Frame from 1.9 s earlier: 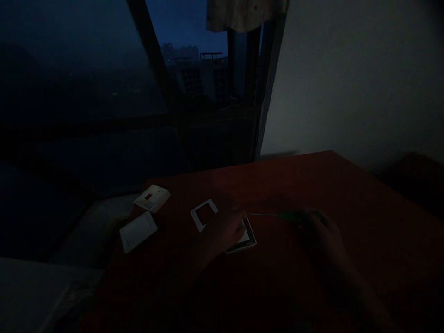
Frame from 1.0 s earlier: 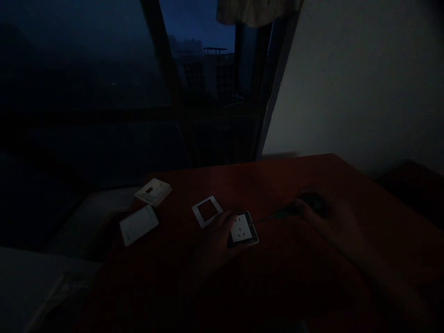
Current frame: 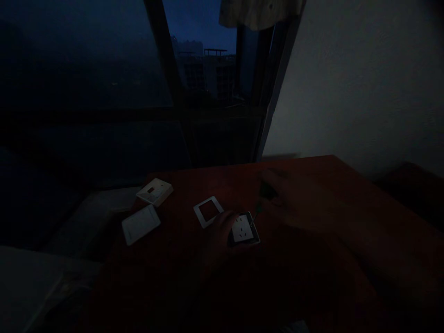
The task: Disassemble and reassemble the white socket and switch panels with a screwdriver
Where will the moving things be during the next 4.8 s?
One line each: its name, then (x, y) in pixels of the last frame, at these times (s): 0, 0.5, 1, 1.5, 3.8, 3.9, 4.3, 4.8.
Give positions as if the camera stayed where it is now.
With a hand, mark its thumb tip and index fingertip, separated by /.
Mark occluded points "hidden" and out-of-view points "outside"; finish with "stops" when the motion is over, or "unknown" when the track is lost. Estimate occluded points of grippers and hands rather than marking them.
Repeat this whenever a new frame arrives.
green-handled screwdriver: (261, 203) (261, 203) (260, 202) (262, 202) (290, 228) stops
left hand: (248, 247)/(242, 215) (248, 246)/(242, 215) (247, 246)/(242, 216) (247, 246)/(242, 215) (262, 228)/(260, 220) (263, 227)/(259, 221) (245, 216)/(248, 219) (249, 224)/(249, 227)
right hand: (262, 198)/(256, 187) (264, 193)/(259, 186) (265, 198)/(257, 189) (257, 194)/(261, 187) (304, 222)/(303, 224) stops

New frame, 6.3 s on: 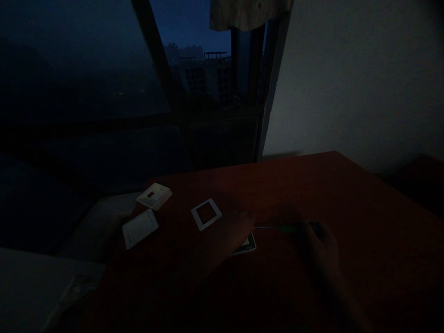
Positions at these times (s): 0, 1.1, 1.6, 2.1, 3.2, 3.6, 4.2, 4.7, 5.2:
green-handled screwdriver: (289, 228) (290, 229) (289, 229) hidden (244, 211) (233, 210) stops
white socket module with dark rim: (241, 237) (241, 237) (241, 237) (239, 235) (247, 229) stops
white socket back box: (240, 238) (240, 238) (240, 238) (240, 239) (248, 233) stops
left hand: (252, 227)/(251, 224) (180, 252)/(177, 241) (188, 241)/(186, 231) (224, 260)/(216, 222) (242, 250)/(233, 214) stops

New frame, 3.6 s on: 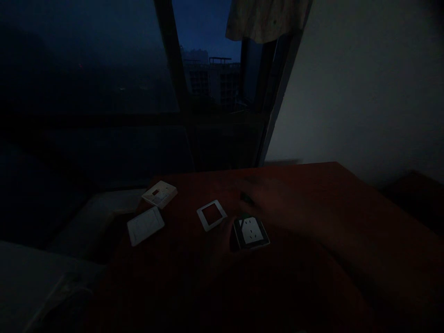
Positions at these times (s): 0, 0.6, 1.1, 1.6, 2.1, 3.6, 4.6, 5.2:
right hand: (240, 203)/(233, 195) (244, 206)/(232, 190) (246, 203)/(240, 190) (246, 207)/(238, 192) (245, 196)/(250, 192) (251, 210)/(239, 193) (244, 208)/(240, 204) (242, 197)/(249, 195)

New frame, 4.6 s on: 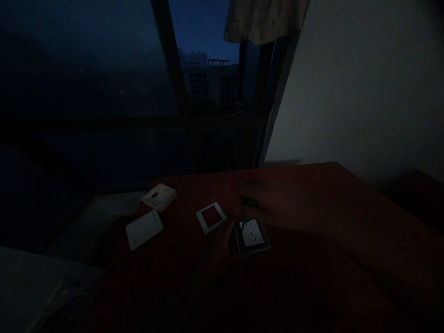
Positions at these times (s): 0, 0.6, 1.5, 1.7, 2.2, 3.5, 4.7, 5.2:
green-handled screwdriver: (245, 212) (247, 212) (247, 212) (248, 212) (248, 213) (252, 214) (266, 201) (270, 212)
left hand: (250, 255)/(239, 216) (248, 255)/(239, 218) (249, 252)/(240, 218) (248, 253)/(239, 218) (249, 255)/(239, 218) (250, 255)/(240, 218) (247, 255)/(236, 217) (239, 236)/(241, 238)
right hand: (243, 211)/(240, 207) (241, 199)/(249, 197) (245, 202)/(249, 198) (250, 209)/(239, 189) (247, 203)/(247, 190) (248, 203)/(253, 197) (274, 198)/(267, 191) (284, 208)/(282, 208)

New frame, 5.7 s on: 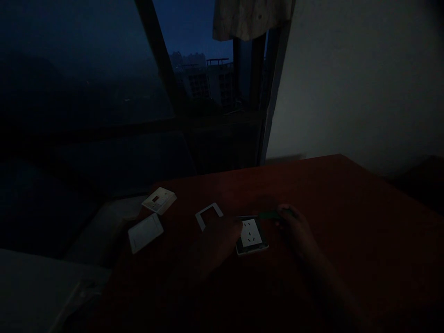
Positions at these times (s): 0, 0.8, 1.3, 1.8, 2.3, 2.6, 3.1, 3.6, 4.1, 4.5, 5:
green-handled screwdriver: (266, 216) (266, 215) (266, 215) (267, 215) (266, 215) (267, 215) (267, 213) (269, 214) (268, 211) (271, 208) (262, 219)
white socket module with dark rim: (250, 233) (250, 233) (250, 233) (250, 233) (250, 233) (250, 233) (250, 233) (253, 241) (251, 240) (211, 244) (222, 246)
left hand: (237, 232)/(239, 236) (240, 237)/(241, 231) (244, 233)/(239, 238) (230, 219)/(229, 223) (192, 239)/(191, 232) (196, 236)/(200, 233) (256, 258)/(247, 219) (262, 270)/(258, 227) (258, 262)/(252, 217) (213, 258)/(214, 223) (234, 271)/(230, 227)
right hand: (279, 209)/(278, 209) (279, 210)/(277, 209) (278, 209)/(276, 210) (279, 210)/(277, 209) (279, 209)/(277, 210) (279, 210)/(278, 210) (281, 209)/(280, 209) (281, 208)/(280, 209) (281, 209)/(281, 209) (270, 220)/(267, 209) (262, 227)/(258, 224)

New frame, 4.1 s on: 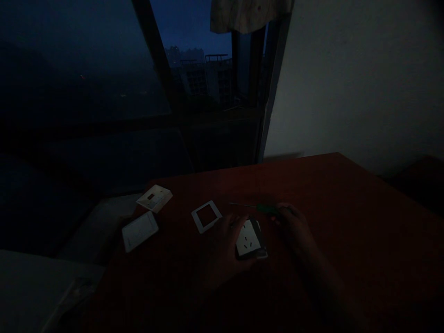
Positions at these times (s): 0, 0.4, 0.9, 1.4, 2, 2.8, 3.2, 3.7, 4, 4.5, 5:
green-handled screwdriver: (264, 209) (268, 207) (259, 217) (268, 207) (272, 206) (269, 208) (261, 211) (235, 217) (235, 217) (240, 229) (241, 229)
white socket module with dark rim: (247, 239) (206, 242) (217, 245) (216, 245) (216, 245) (216, 245) (216, 245) (216, 245) (218, 243) (224, 246) (226, 247)
white square socket cover frame: (207, 216) (207, 216) (207, 216) (207, 216) (207, 216) (207, 217) (210, 216) (216, 245) (219, 245) (225, 248) (228, 249)
white socket back box: (250, 241) (250, 241) (248, 242) (252, 237) (185, 198) (181, 199) stops
left hand: (253, 260)/(248, 216) (209, 256)/(210, 221) (229, 269)/(226, 225) (254, 260)/(252, 222) (191, 204)/(179, 193) (202, 209)/(210, 203) (206, 209)/(213, 202) (208, 235)/(211, 227) (208, 246)/(205, 230) (217, 248)/(212, 229) (228, 268)/(215, 229)
right hand: (278, 207)/(277, 207) (267, 218)/(264, 208) (259, 226)/(255, 222) (266, 217)/(263, 212) (269, 214)/(268, 212) (267, 216)/(265, 214) (256, 219)/(257, 223) (228, 227)/(229, 227) (231, 226)/(231, 227) (239, 238)/(238, 230) (240, 239)/(238, 228)

